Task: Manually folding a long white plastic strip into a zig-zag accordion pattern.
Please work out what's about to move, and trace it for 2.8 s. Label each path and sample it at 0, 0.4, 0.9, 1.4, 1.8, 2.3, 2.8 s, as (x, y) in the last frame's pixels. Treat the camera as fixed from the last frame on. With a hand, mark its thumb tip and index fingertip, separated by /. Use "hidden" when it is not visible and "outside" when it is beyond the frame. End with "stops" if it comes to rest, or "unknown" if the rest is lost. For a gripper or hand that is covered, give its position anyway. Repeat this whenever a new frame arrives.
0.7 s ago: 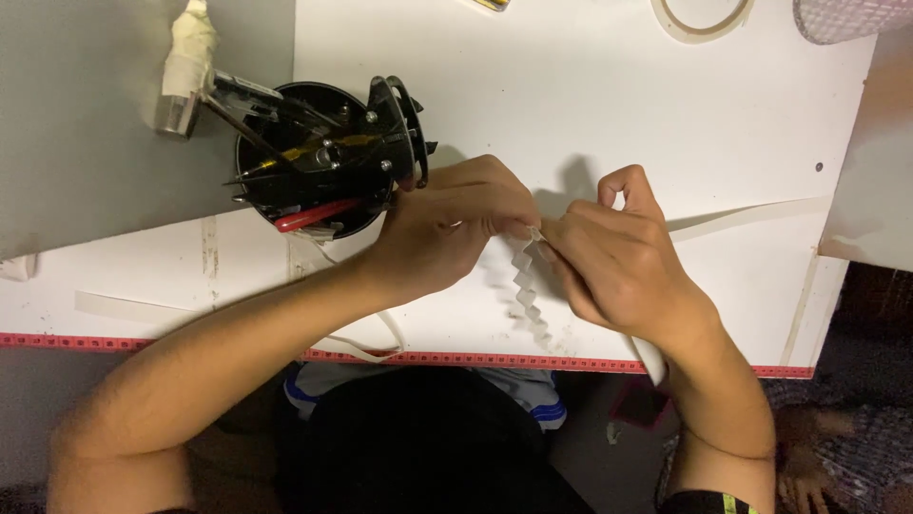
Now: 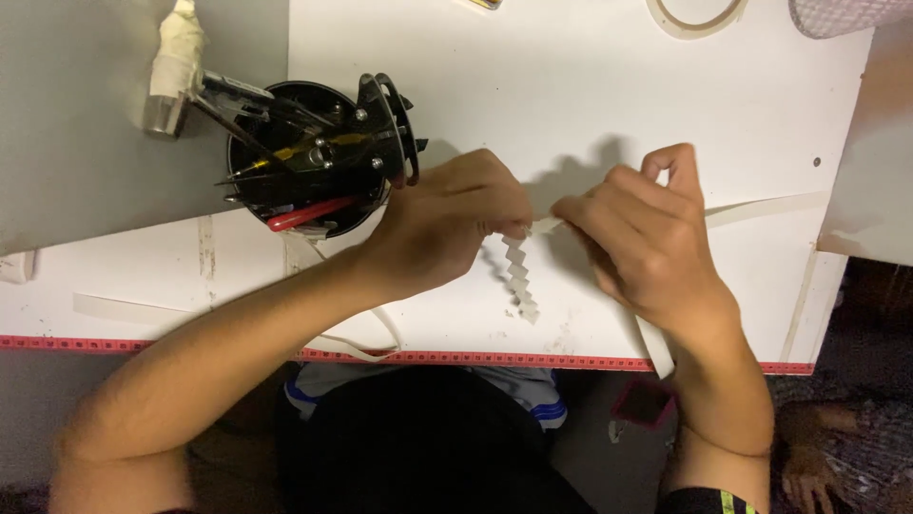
left hand: (512, 202)/(517, 234) (519, 212)/(527, 240) (523, 215)/(524, 235) (524, 213)/(523, 234) (512, 211)/(524, 236) (523, 210)/(524, 246) (525, 217)/(517, 233)
right hand: (576, 198)/(558, 215) (574, 201)/(553, 216) (583, 204)/(549, 225) (595, 205)/(548, 226) (595, 203)/(550, 228) (561, 202)/(545, 230) (587, 217)/(552, 228)

